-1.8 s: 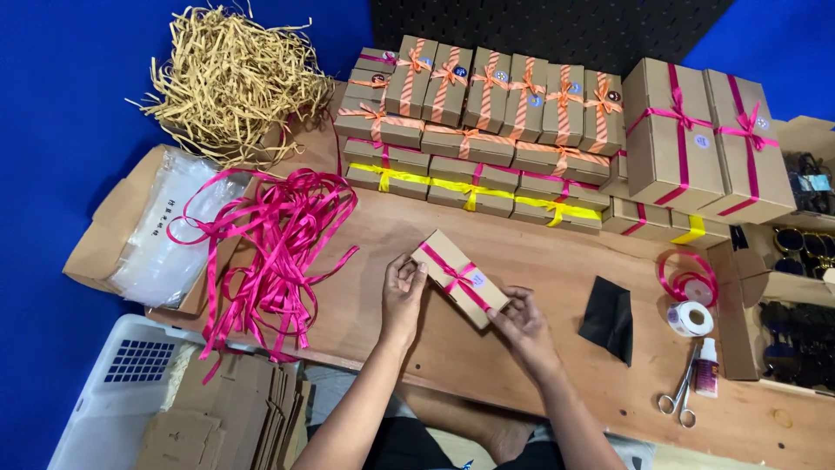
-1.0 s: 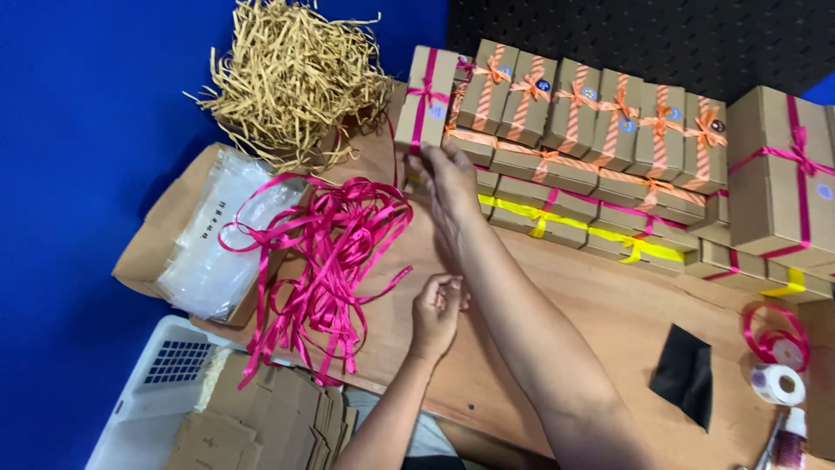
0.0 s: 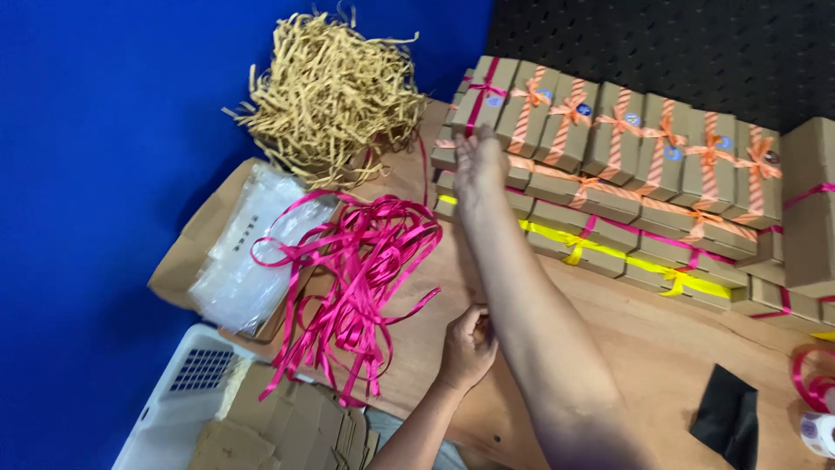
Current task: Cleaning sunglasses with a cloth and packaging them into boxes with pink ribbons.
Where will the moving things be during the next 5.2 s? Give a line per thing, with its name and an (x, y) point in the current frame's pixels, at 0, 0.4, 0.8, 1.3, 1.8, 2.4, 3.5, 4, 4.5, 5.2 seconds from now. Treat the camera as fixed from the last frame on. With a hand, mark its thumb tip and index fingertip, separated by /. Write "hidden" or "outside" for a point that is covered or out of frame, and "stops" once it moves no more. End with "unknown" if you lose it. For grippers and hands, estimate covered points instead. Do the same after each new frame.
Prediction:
foldable brown cardboard box: (265, 424) (265, 424) (265, 424) (265, 424) outside outside (234, 437) (447, 342) (551, 337) (553, 358)
left hand: (499, 322)/(496, 313) (490, 315)/(491, 310) (483, 314)/(480, 302) (244, 443)/(232, 432) outside outside outside (380, 350)/(382, 324) (522, 310)/(530, 290) (524, 315)/(529, 309)
right hand: (483, 127)/(478, 130) (485, 270)/(489, 262) (484, 332)/(483, 310) (320, 446)/(314, 435) outside outside (290, 413)/(292, 397) (530, 346)/(509, 322) (632, 351)/(621, 324) (634, 362)/(623, 337)

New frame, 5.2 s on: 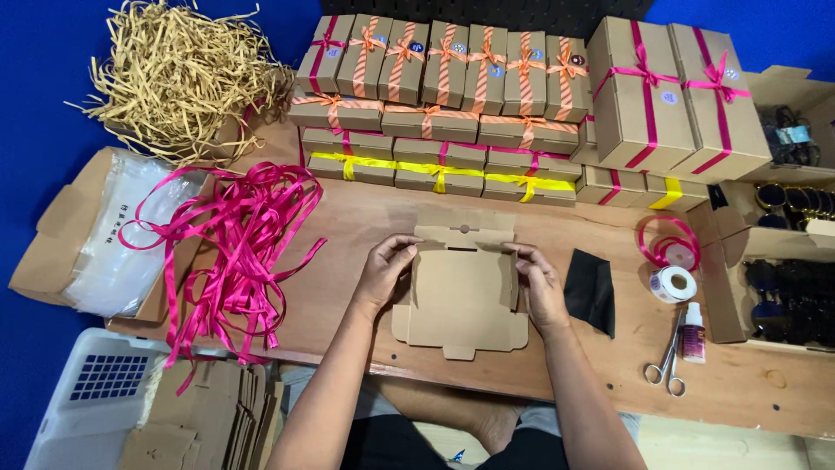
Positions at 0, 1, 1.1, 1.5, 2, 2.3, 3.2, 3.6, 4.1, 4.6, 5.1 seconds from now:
foldable brown cardboard box: (462, 287) (463, 290) (463, 290) (462, 291) (466, 299) (468, 304) (478, 311) (472, 285) (461, 209) (474, 214) (466, 231)
left hand: (414, 250)/(420, 244) (418, 243)/(420, 235) (418, 242)/(421, 235) (419, 242)/(425, 233) (438, 255)/(435, 249) (464, 263)/(461, 252) (499, 259)/(493, 245) (465, 223)/(461, 222) (404, 213)/(401, 206) (414, 219)/(416, 204) (411, 231)/(425, 233)
right hand: (521, 267)/(508, 248) (521, 255)/(518, 240) (520, 256)/(518, 242) (509, 259)/(514, 247) (505, 257)/(506, 248) (503, 261)/(504, 250) (512, 258)/(503, 246) (533, 247)/(515, 230) (522, 250)/(525, 238) (523, 251)/(522, 227) (522, 256)/(511, 238)

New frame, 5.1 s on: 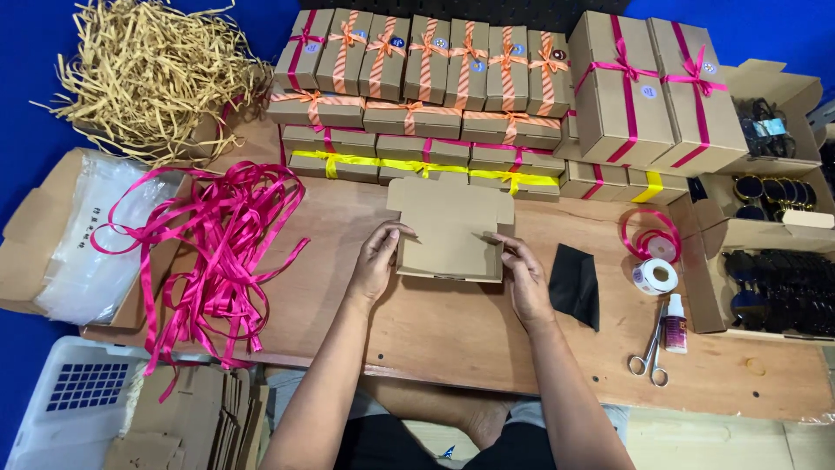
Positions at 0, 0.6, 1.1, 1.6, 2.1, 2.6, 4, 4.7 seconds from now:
foldable brown cardboard box: (450, 231) (454, 237) (452, 241) (457, 245) (459, 241) (459, 243) (458, 255) (463, 255)
left hand: (395, 232)/(408, 234) (399, 234)/(404, 229) (398, 232)/(392, 216) (406, 234)/(401, 230) (406, 234)/(409, 228) (407, 234)/(409, 231) (414, 244)/(412, 235) (445, 268)/(443, 242)
right hand: (506, 256)/(494, 238) (508, 254)/(499, 242) (505, 253)/(515, 235) (508, 251)/(510, 244) (511, 249)/(511, 240) (511, 249)/(510, 242) (512, 251)/(508, 243) (498, 252)/(498, 243)

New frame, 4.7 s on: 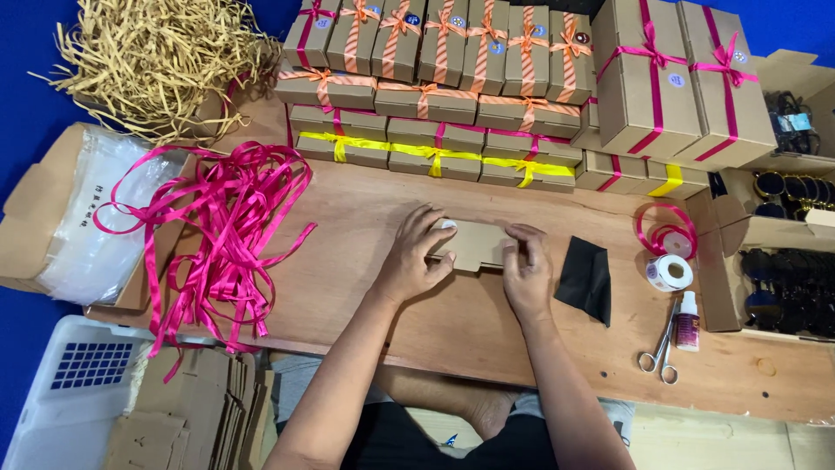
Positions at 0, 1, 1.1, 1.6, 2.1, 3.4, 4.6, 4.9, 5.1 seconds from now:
left hand: (453, 257)/(452, 230) (442, 262)/(452, 226) (442, 263)/(452, 225) (446, 258)/(448, 222) (448, 257)/(429, 203) (447, 248)/(410, 192) (446, 245)/(421, 198) (451, 247)/(427, 201) (445, 247)/(413, 200)
right hand: (508, 242)/(508, 233) (485, 266)/(494, 225) (485, 266)/(493, 225) (486, 265)/(492, 223) (497, 244)/(511, 225) (519, 240)/(545, 213) (525, 246)/(534, 223) (522, 250)/(542, 224) (510, 247)/(530, 222)

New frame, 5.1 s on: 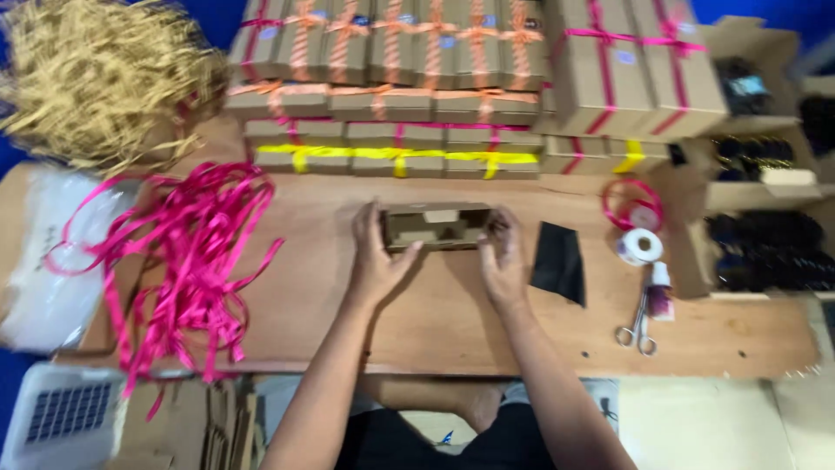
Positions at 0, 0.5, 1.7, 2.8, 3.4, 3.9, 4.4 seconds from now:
dark sunglasses: hidden hidden hidden (593, 227) (488, 281) (461, 275) (466, 277)
left hand: (418, 244)/(379, 201) (416, 246)/(372, 194) (424, 247)/(381, 197) (440, 291)/(422, 256) (476, 317)/(460, 279) (451, 309)/(435, 274) (453, 313)/(437, 274)
right hand: (483, 236)/(500, 209) (486, 231)/(506, 207) (668, 168)/(687, 159) (591, 232)/(594, 218) (497, 296)/(488, 281) (510, 334)/(511, 308) (480, 386)/(477, 369)

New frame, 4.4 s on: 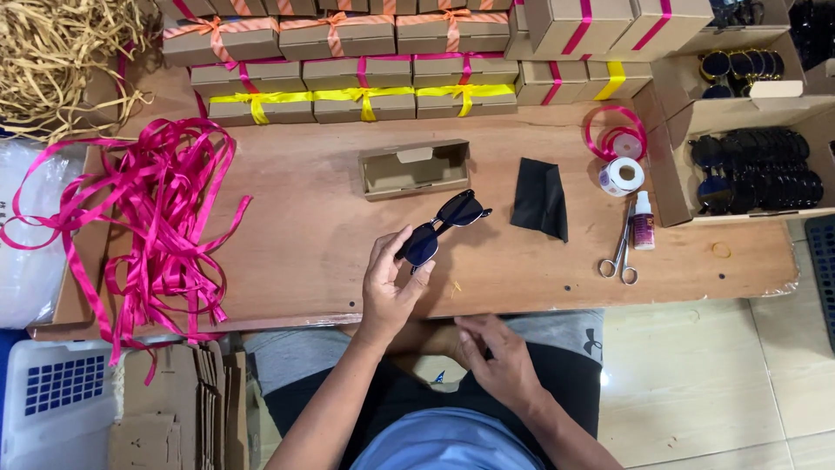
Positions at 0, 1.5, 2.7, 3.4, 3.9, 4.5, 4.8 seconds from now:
dark sunglasses: (441, 227) (457, 238) (472, 224) (462, 216) (461, 222) (461, 227) (473, 230)
black cleaning cloth: (540, 198) (540, 198) (540, 198) (503, 217) (445, 259) (470, 264) (455, 269)
left hand: (430, 265)/(410, 226) (425, 266)/(431, 242) (454, 280)/(434, 229) (458, 272)/(435, 225) (435, 278)/(431, 233) (450, 283)/(430, 237) (443, 283)/(440, 244)
right hand: (462, 336)/(459, 320) (478, 258)/(473, 242) (547, 208)/(532, 191) (510, 248)/(510, 242) (442, 301)/(448, 279) (486, 263)/(476, 243) (459, 276)/(452, 258)

